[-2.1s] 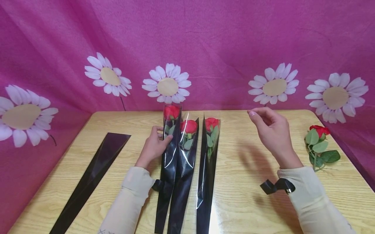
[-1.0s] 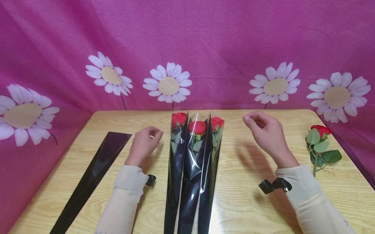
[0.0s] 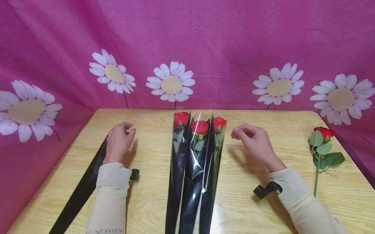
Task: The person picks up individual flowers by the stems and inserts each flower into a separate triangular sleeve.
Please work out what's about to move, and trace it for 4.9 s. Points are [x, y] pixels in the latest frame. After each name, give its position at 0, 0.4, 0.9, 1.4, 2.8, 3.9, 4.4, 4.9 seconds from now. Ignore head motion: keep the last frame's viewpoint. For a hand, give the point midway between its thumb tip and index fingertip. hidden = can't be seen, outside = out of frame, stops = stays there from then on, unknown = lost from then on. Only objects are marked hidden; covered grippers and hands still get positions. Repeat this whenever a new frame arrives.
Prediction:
black triangular sleeve: [94, 170] [94, 170] [90, 171] [93, 174] [106, 169] [156, 164] [174, 164] [173, 165]
left hand: [138, 126] [131, 130] [130, 137] [134, 139] [150, 124] [203, 148] [216, 162] [217, 166]
right hand: [233, 131] [230, 135] [229, 136] [229, 136] [225, 138] [219, 139] [219, 142] [218, 148]

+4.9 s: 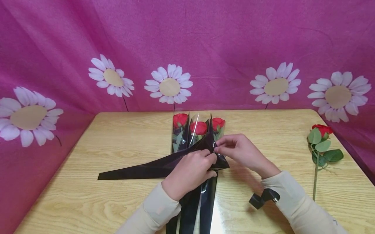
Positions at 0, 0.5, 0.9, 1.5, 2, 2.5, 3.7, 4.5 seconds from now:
black triangular sleeve: [170, 165] [163, 168] [161, 168] [161, 169] [154, 181] [187, 193] [191, 191] [192, 191]
left hand: [216, 165] [215, 153] [212, 155] [213, 155] stops
right hand: [216, 148] [214, 150] [214, 152] [216, 150] [217, 152] [216, 149] [220, 144] [248, 126]

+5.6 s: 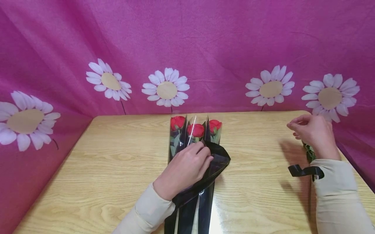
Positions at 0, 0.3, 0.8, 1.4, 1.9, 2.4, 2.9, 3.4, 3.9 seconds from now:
red rose with leafy stem: [309, 151] [309, 151] [309, 151] [309, 145] [305, 143] [301, 133] [290, 124] [284, 116] [284, 113]
right hand: [288, 124] [302, 126] [316, 140] [312, 144] [308, 143] [305, 133] [291, 119] [288, 109] [289, 104]

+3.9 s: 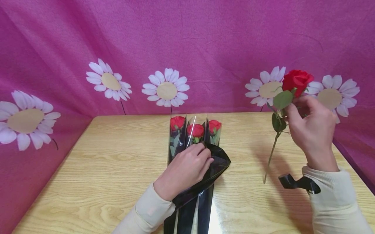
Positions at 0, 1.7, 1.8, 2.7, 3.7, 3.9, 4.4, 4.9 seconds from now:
red rose with leafy stem: [283, 112] hidden [316, 104] [274, 109] [254, 118] [246, 122] [235, 129] [230, 130]

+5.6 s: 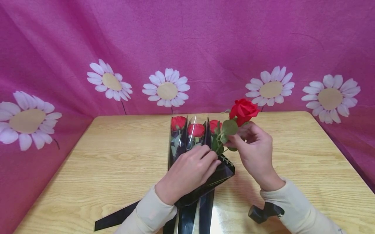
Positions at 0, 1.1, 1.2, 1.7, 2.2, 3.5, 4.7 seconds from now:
red rose with leafy stem: [228, 133] [221, 140] [221, 140] [219, 140] [219, 141] [215, 143] [216, 148]
left hand: [220, 160] [213, 154] stops
right hand: [229, 129] [223, 134] [223, 135] [220, 136] [220, 136] [228, 137] [238, 124]

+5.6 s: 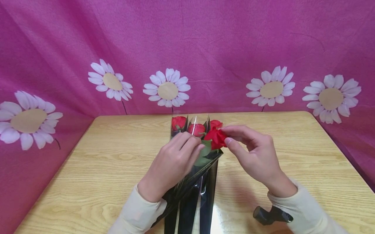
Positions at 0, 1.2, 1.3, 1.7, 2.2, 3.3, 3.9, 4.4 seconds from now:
black triangular sleeve: [180, 190] [181, 193] [180, 194] [182, 197] [177, 194] [177, 191] [186, 182] [206, 169]
red rose with leafy stem: [204, 153] [199, 166] [198, 167] [199, 176] [194, 171] [192, 167] [202, 148] [226, 130]
left hand: [204, 147] [207, 152] [208, 152] [213, 155] [205, 150] [203, 146] [203, 138] [206, 141]
right hand: [224, 135] [212, 149] [210, 150] [207, 163] [216, 149] [195, 161] [209, 139] [235, 120]

